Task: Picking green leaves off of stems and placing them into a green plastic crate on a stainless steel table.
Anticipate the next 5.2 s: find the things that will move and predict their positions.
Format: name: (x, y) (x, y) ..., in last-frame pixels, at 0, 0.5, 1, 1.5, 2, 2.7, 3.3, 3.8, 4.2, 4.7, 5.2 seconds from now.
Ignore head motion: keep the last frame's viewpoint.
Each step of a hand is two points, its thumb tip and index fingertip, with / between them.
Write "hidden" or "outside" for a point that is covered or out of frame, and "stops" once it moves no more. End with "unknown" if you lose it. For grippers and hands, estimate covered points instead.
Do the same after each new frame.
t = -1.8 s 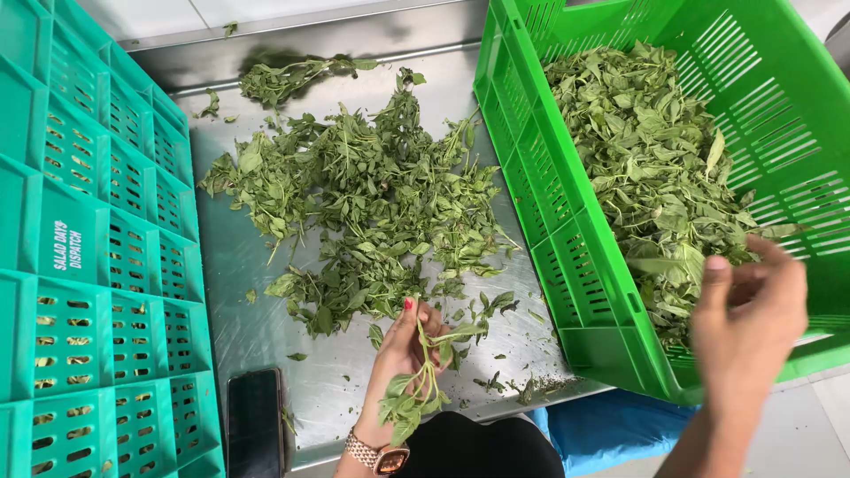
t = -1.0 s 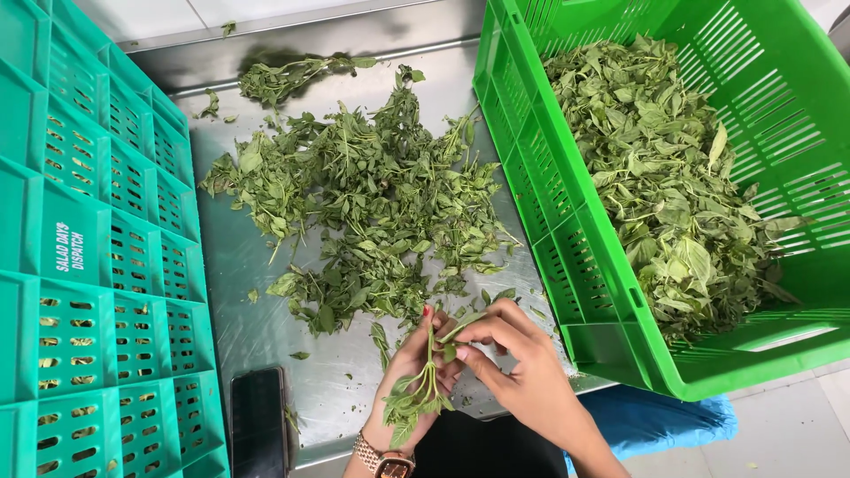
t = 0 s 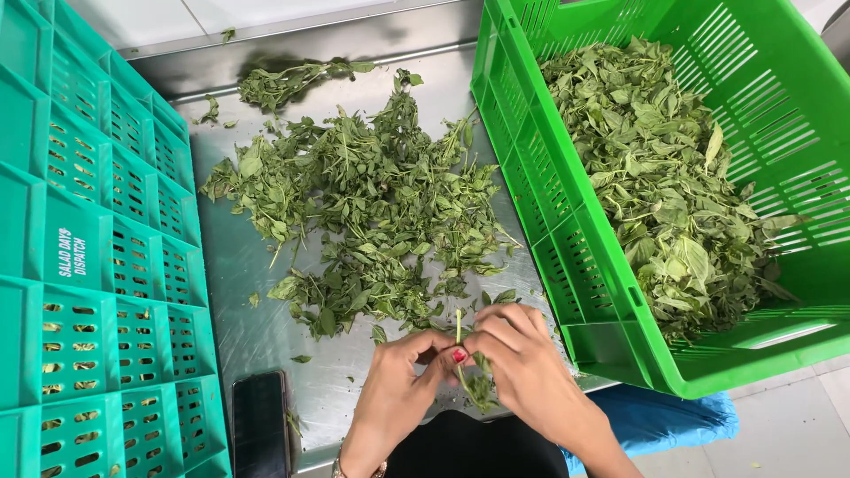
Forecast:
leafy green sprig: (471, 372) (444, 349) (450, 362) (453, 357) (459, 349) (366, 294) (429, 314) (433, 324) (332, 310) (416, 351) (419, 364)
left hand: (449, 353)/(458, 350) (392, 322)/(407, 323) (401, 339)/(413, 335) (396, 325)/(410, 328) (406, 328)/(420, 337) (314, 293)/(321, 292) (381, 318)/(387, 308) (370, 325)/(375, 326) (268, 324)/(277, 321) (348, 352)/(345, 342) (364, 360)/(361, 349)
right hand: (492, 363)/(472, 348) (658, 287)/(674, 273) (518, 370)/(492, 335) (513, 381)/(496, 358) (500, 377)/(496, 359) (552, 431)/(545, 423) (510, 413)/(501, 397) (464, 338)/(472, 332) (528, 367)/(531, 360) (499, 372)/(499, 348) (482, 378)/(491, 361)

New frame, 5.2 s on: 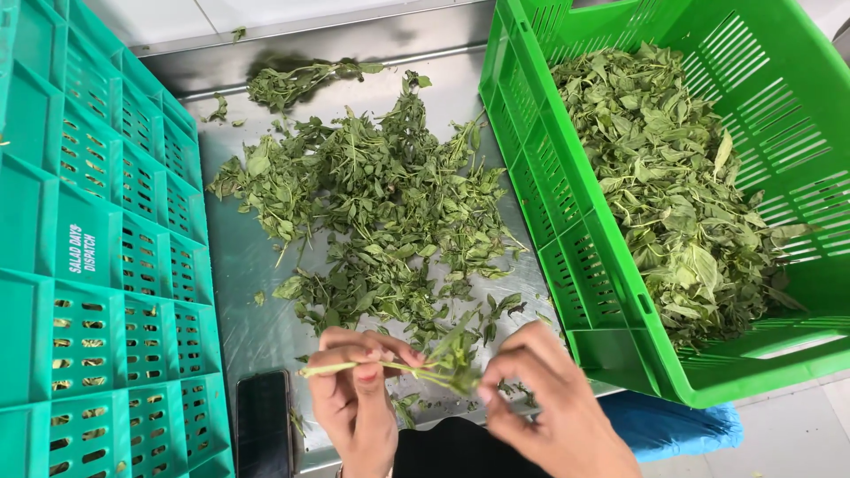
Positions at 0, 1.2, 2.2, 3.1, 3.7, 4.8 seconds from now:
leafy green sprig: (428, 369) (427, 388) (367, 351) (430, 368) (407, 330) (468, 374)
left hand: (374, 364)/(370, 353) (376, 402)/(369, 393) (320, 324)/(326, 320) (382, 343)/(382, 340) (355, 325)/(364, 329) (448, 360)/(457, 351)
right hand: (491, 384)/(500, 368) (466, 389)/(477, 372) (520, 390)/(519, 386) (471, 383)/(468, 363) (574, 417)/(576, 406) (471, 360)/(463, 360)

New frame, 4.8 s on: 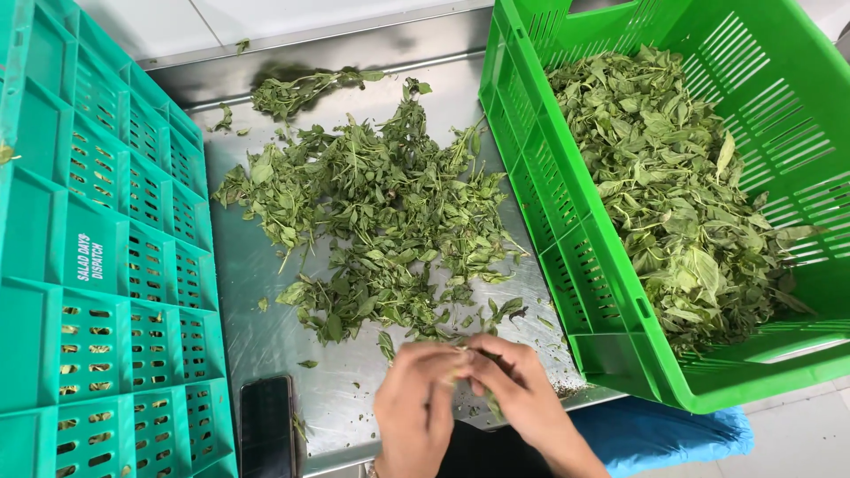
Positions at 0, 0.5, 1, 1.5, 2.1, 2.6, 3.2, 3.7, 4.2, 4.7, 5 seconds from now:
leafy green sprig: (467, 378) (500, 405) (420, 372) hidden hidden hidden hidden hidden hidden hidden hidden
leafy green sprig: hidden hidden hidden hidden hidden (422, 311) (476, 330) (496, 399) (473, 362) (468, 366) (529, 367)
left hand: (447, 364)/(456, 355) (484, 396)/(485, 384) (413, 371)/(417, 356) (386, 321)/(396, 314) (448, 366)/(460, 361) (410, 307)/(413, 296) (459, 356)/(463, 335) (477, 393)/(482, 380) (466, 355)/(463, 347) (457, 360)/(452, 339) (395, 320)/(396, 310)
right hand: (471, 365)/(463, 365) (485, 377)/(471, 368) (446, 375)/(438, 367) (705, 276)/(705, 257) (570, 431)/(576, 416) (565, 436)/(569, 411) (484, 351)/(490, 334) (551, 323)/(553, 317) (557, 406)/(559, 388) (481, 397)/(481, 398) (569, 382)/(560, 368)

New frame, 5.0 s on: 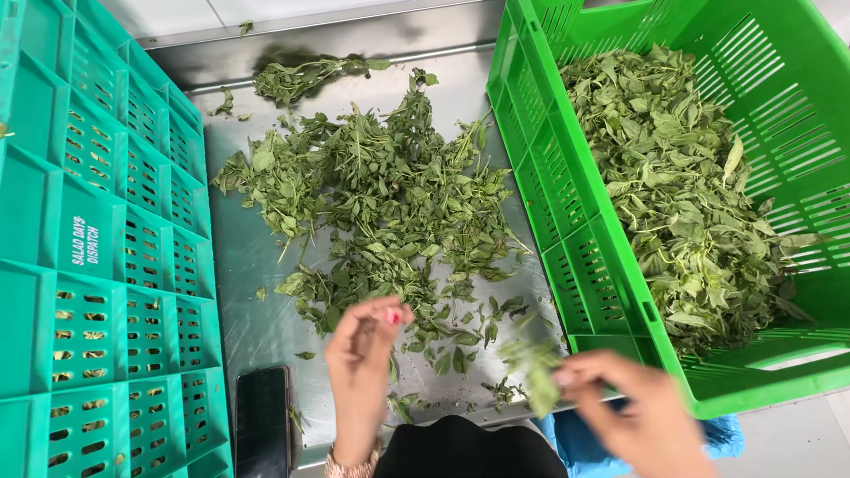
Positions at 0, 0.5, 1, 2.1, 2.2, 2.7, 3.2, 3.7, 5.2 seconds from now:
leafy green sprig: hidden hidden hidden (473, 323) (482, 334) (475, 355) (476, 350) (481, 323) (487, 354)
left hand: (400, 318)/(402, 307) (382, 258)/(380, 249) (444, 175)/(440, 164) (400, 295)/(409, 296) (399, 313)/(404, 307) (464, 389)/(464, 357) (461, 384)/(453, 328) (433, 375)/(440, 362) (476, 389)/(481, 361)
right hand: (573, 386)/(565, 372) (703, 299)/(747, 285) (681, 302)/(693, 300) (497, 359)/(508, 329) (500, 368)/(497, 333) (487, 368)/(501, 339) (506, 359)/(503, 341) (630, 315)/(626, 318) (499, 354)/(496, 354)

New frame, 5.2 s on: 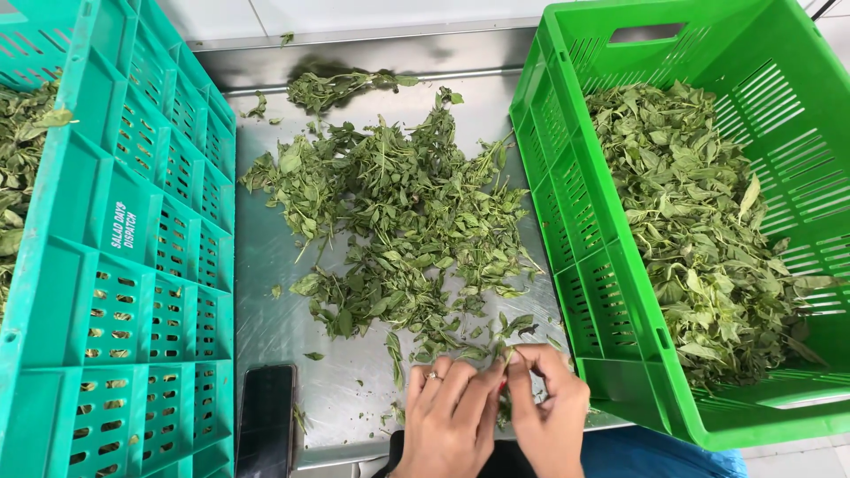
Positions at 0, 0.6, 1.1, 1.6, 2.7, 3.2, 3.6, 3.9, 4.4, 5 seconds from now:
leafy green sprig: hidden hidden hidden hidden hidden hidden hidden (493, 147) (502, 146) (428, 129)
left hand: (490, 388)/(497, 361) (500, 370)/(506, 361) (520, 395)/(523, 394) outside/(645, 431) (310, 413)/(275, 359) (300, 410)/(269, 362) (308, 403)/(273, 366) (306, 396)/(266, 370) (314, 397)/(259, 371) (197, 315)/(185, 286)
right hand: (514, 358)/(510, 358) (522, 347)/(521, 347) (793, 318)/(787, 305) (702, 313)/(741, 301) (521, 304)/(519, 289) (472, 237)/(464, 227) (469, 229)/(463, 221) (492, 185)/(484, 178) (492, 150)/(501, 154) (440, 153)/(442, 147)

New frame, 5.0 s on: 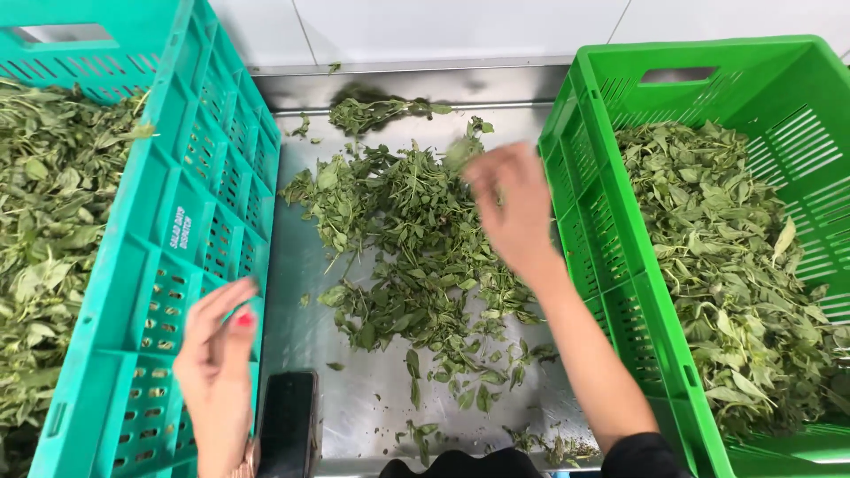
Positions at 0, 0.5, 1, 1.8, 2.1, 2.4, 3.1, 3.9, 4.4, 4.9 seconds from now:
leafy green sprig: (465, 154) (362, 335) (429, 354) (440, 348) (439, 349) (439, 351) (424, 363) (443, 362) (421, 401) (449, 406)
left hand: (239, 316)/(230, 288) (363, 331)/(369, 312) outside/(260, 439) outside/(257, 416) outside/(254, 415) outside/(256, 415) (435, 373)/(432, 352) (437, 363)/(432, 354) (429, 360)/(434, 354) (444, 362)/(461, 361)
right hand: (473, 176)/(476, 171) (373, 338)/(384, 325) (436, 351)/(446, 344) (446, 343)/(456, 338) (444, 344)/(454, 339) (445, 345)/(453, 340) (442, 372)/(444, 360) (456, 377)/(456, 364) (486, 372)/(478, 372) (631, 348)/(619, 329)

